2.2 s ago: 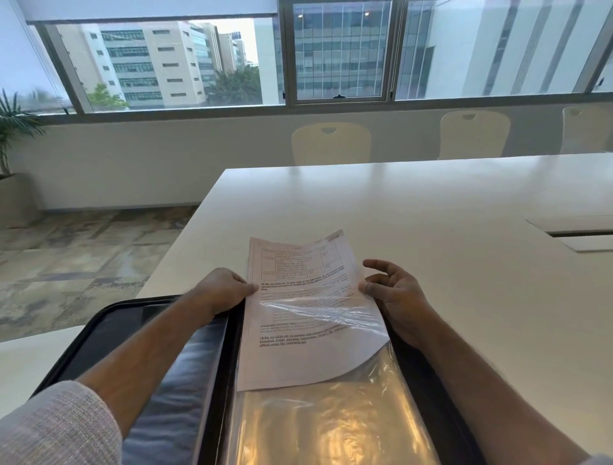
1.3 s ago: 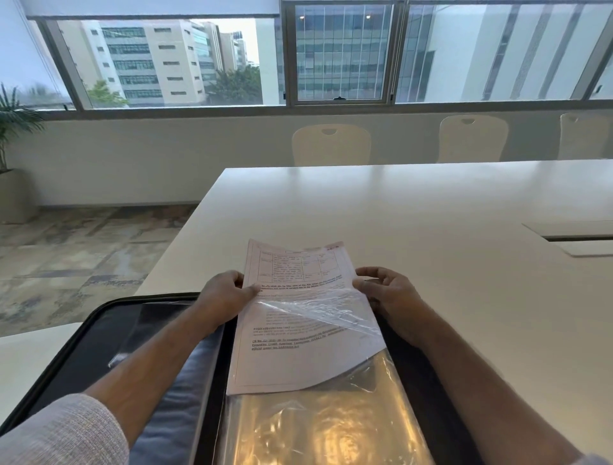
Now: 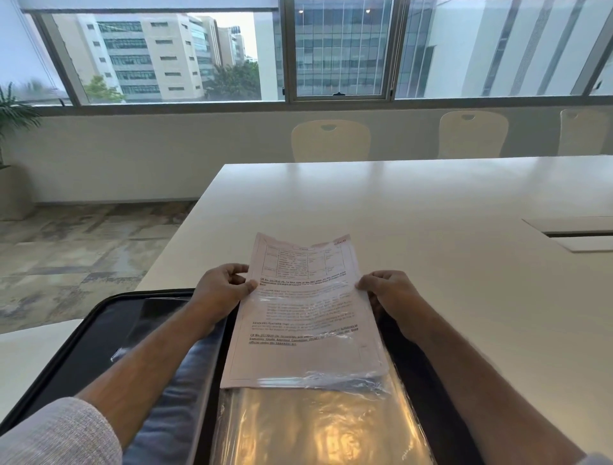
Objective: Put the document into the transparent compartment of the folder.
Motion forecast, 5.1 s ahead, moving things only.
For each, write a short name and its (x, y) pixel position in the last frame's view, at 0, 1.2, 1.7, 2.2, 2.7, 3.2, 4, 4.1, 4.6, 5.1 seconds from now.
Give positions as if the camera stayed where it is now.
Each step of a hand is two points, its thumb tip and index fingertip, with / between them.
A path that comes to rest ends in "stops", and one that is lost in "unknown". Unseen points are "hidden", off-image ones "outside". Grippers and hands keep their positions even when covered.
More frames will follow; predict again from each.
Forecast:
printed paper document: (305, 312) (308, 324) (301, 329) (306, 328) (313, 332) (317, 345) (320, 357) (319, 359) (320, 368) (320, 370)
left hand: (255, 282)/(251, 272) (266, 281)/(254, 260) (259, 283)/(246, 262) (296, 276)/(287, 261) (357, 274)/(352, 285) (358, 257)/(357, 272) (360, 262)/(357, 276) (361, 265)/(358, 278) (355, 264)/(349, 268) (356, 265)/(352, 272)
right hand: (356, 282)/(355, 294) (351, 273)/(358, 292) (354, 280)/(356, 286) (354, 276)/(357, 281) (357, 268)/(364, 274) (356, 255)/(349, 264) (354, 264)/(348, 257) (354, 266)/(347, 267) (355, 270)/(352, 279) (359, 276)/(355, 271)

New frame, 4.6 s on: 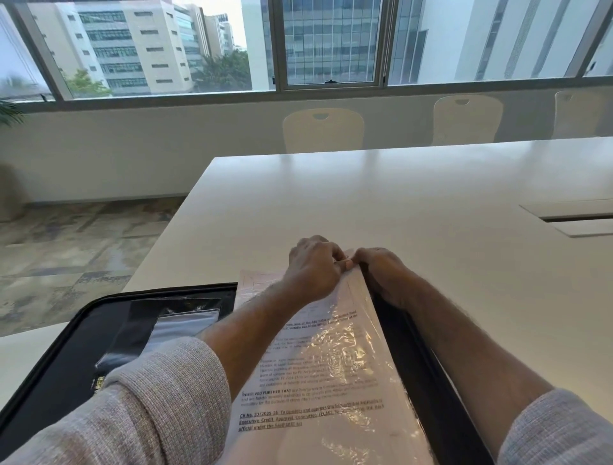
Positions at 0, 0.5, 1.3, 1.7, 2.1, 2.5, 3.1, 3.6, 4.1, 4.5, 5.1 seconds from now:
printed paper document: (316, 364) (316, 366) (313, 365) (316, 378) (324, 381) (325, 399) (324, 396) (323, 406) (319, 434) stops
left hand: (350, 256)/(344, 261) (351, 258)/(347, 265) (262, 281)/(253, 270) (264, 284)/(261, 283) (268, 288)/(263, 288) (278, 291)/(264, 301) (280, 292)/(257, 282) (269, 348)/(262, 318) outside/(213, 402) outside/(213, 402) outside/(205, 435)
right hand: (350, 262)/(346, 272) (353, 269)/(349, 264) (353, 273)/(350, 271) (350, 279)/(346, 266) (353, 276)/(351, 262) (353, 279)/(350, 267) (353, 275)/(356, 262) (351, 332)/(356, 304) outside/(364, 376) outside/(373, 391) outside/(377, 385)

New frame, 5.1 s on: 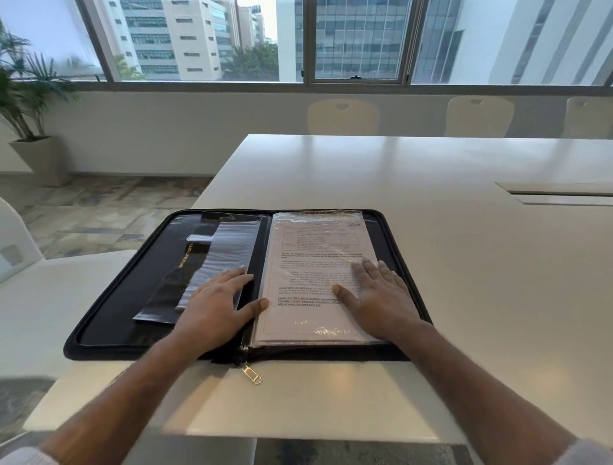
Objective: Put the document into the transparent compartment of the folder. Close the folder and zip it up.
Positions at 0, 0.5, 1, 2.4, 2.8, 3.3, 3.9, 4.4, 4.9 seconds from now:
black zippered portfolio folder: (255, 278) (255, 278) (260, 275) (347, 252) (348, 272) (339, 274) (346, 273) stops
left hand: (269, 299)/(251, 268) (235, 292)/(215, 271) (129, 286)/(88, 298) (355, 322)/(331, 256) (354, 341)/(346, 296) (231, 355)/(247, 338) (247, 356)/(248, 352) (244, 364)/(252, 358) (244, 362)/(252, 360)
right hand: (336, 284)/(355, 258) (335, 285)/(354, 261) (335, 287)/(355, 265) (450, 231)/(394, 227) (413, 301)/(421, 295) (408, 313)/(420, 303) (277, 332)/(292, 350) (252, 366)/(261, 373) (281, 362)/(291, 383)

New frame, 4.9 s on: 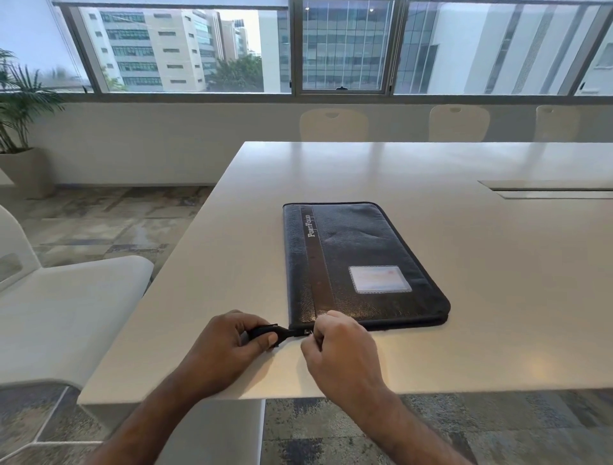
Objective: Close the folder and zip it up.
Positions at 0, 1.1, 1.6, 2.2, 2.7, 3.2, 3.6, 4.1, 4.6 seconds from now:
left hand: (274, 337)/(284, 332) (302, 334)/(302, 310) (285, 326)/(287, 306) (291, 329)/(293, 308) (286, 329)/(289, 309) (359, 341)/(356, 308) (395, 321)/(380, 282) (389, 313)/(377, 301) (389, 315)/(380, 302)
right hand: (309, 335)/(321, 350) (303, 335)/(315, 350) (341, 327)/(349, 345) (397, 326)/(410, 343) (401, 333)/(415, 348) (409, 333)/(421, 347) (415, 330)/(431, 345) (403, 329)/(418, 344) (446, 316)/(457, 330)

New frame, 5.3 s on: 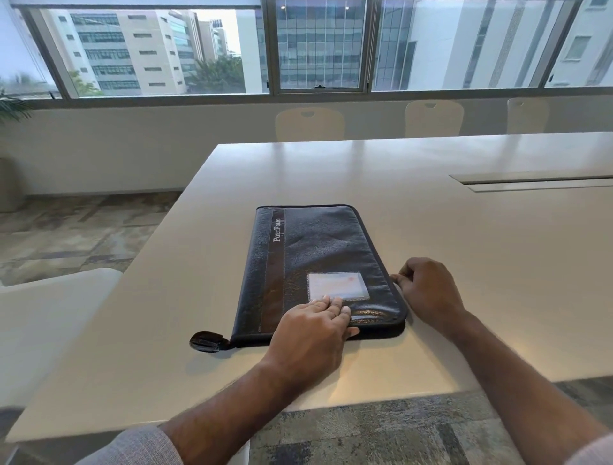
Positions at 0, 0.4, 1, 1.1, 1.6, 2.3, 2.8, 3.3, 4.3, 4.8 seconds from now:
left hand: (352, 324)/(345, 310) (350, 328)/(344, 311) (363, 308)/(343, 309) (355, 287)/(336, 292) (345, 252)/(319, 225) (343, 260)/(321, 231) (342, 260)/(319, 230) (344, 260)/(320, 230) (340, 224)/(321, 213) (343, 205)/(331, 203)
right hand: (395, 276)/(402, 285) (385, 259)/(392, 266) (381, 249)/(385, 257) (381, 248)/(383, 256) (382, 250)/(380, 254) (377, 234)/(379, 240) (367, 217)/(370, 222) (365, 214)/(366, 221) stops

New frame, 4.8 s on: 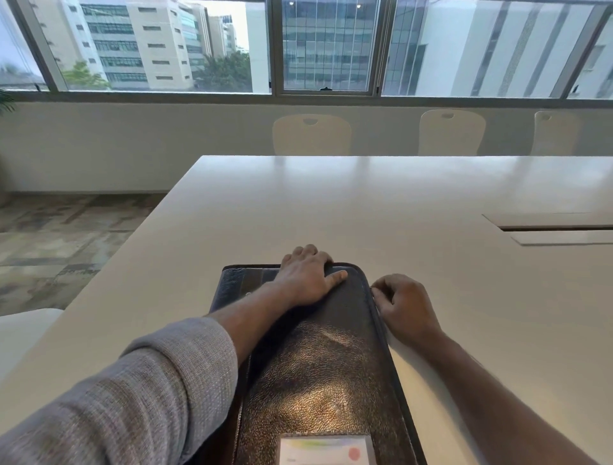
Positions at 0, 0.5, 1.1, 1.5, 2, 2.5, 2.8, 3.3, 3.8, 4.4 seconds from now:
left hand: (346, 271)/(329, 260) (346, 266)/(341, 266) (341, 268)/(332, 274) (345, 267)/(334, 275) (339, 266)/(328, 276) (339, 260)/(325, 273) (338, 261)/(327, 268) (319, 263)/(308, 267) (264, 264)/(250, 270) (240, 267)/(228, 271)
right hand: (375, 290)/(371, 294) (374, 276)/(368, 276) (349, 265)/(346, 267) (344, 265)/(339, 271) (337, 259)/(331, 258) (347, 268)/(342, 273) stops

